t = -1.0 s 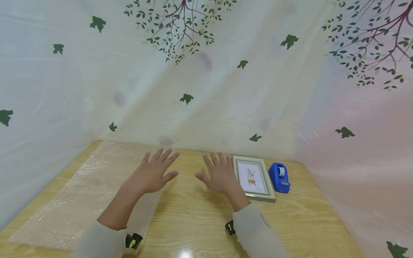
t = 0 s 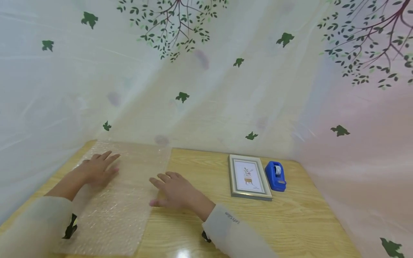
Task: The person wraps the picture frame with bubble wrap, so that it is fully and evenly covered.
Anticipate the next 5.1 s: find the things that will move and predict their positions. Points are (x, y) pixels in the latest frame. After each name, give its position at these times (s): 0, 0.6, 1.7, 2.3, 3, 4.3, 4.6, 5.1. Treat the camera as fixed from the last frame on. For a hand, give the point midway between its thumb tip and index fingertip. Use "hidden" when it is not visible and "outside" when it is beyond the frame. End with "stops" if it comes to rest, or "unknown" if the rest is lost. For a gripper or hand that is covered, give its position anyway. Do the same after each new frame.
clear bubble wrap sheet: (106, 190) (114, 189) (117, 190) (125, 189) (142, 187) (173, 190) (180, 190) (185, 191)
left hand: (120, 162) (117, 160) (121, 160) (129, 161) (143, 162) (168, 163) (173, 163) (178, 163)
right hand: (151, 190) (130, 234) (134, 248) (146, 248) (162, 248) (197, 249) (205, 247) (212, 244)

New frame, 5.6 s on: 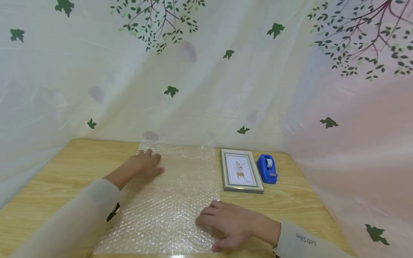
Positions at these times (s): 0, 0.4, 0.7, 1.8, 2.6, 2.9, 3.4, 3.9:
left hand: (162, 162) (155, 166) (152, 168) (146, 174) (143, 175) (142, 178) (142, 180) (141, 183)
right hand: (203, 236) (207, 231) (210, 227) (218, 212) (211, 212) (214, 209) (215, 209) (218, 201)

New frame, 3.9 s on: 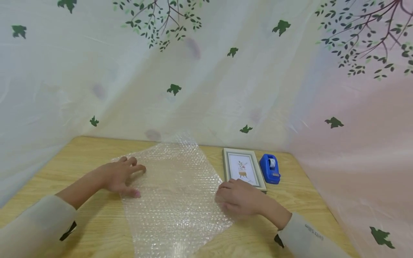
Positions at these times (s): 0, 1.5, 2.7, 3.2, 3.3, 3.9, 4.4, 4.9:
right hand: (220, 200) (240, 150) (245, 152) (244, 152) (244, 152) (245, 149) (247, 147) (249, 145)

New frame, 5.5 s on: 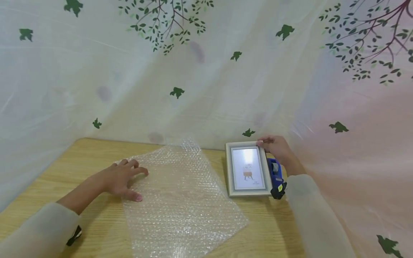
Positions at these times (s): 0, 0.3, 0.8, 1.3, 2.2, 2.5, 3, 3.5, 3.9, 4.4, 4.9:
picture frame: (248, 168) (251, 167) (249, 161) (231, 159) (191, 176) (181, 179) (173, 185) (172, 188) (172, 188) (174, 186) (176, 181)
right hand: (258, 142) (263, 140) (264, 135) (250, 133) (210, 146) (201, 151) (193, 158) (191, 162) (193, 163) (194, 162) (194, 158)

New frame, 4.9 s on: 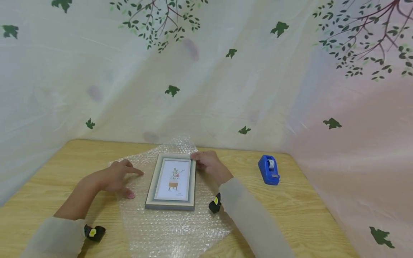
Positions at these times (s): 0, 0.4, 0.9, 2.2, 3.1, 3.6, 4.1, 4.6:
right hand: (191, 156) (191, 157) (190, 158) (190, 162) (192, 164) (193, 163) (193, 164) (193, 167)

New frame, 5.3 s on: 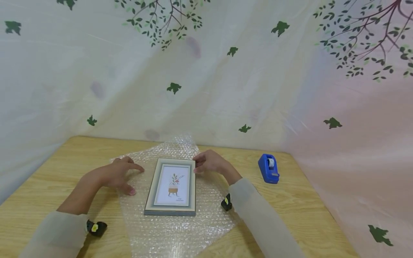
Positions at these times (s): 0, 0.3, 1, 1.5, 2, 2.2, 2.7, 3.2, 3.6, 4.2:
clear bubble wrap sheet: (171, 190) (171, 190) (171, 190) (171, 190) (171, 190) (171, 190) (171, 190) (174, 197) (174, 198) (171, 199)
left hand: (140, 183) (142, 181) (157, 188) (158, 191) stops
right hand: (194, 166) (194, 165) (196, 171) (197, 170) (211, 178) (220, 182) (231, 196) (234, 202) (233, 198) (214, 185)

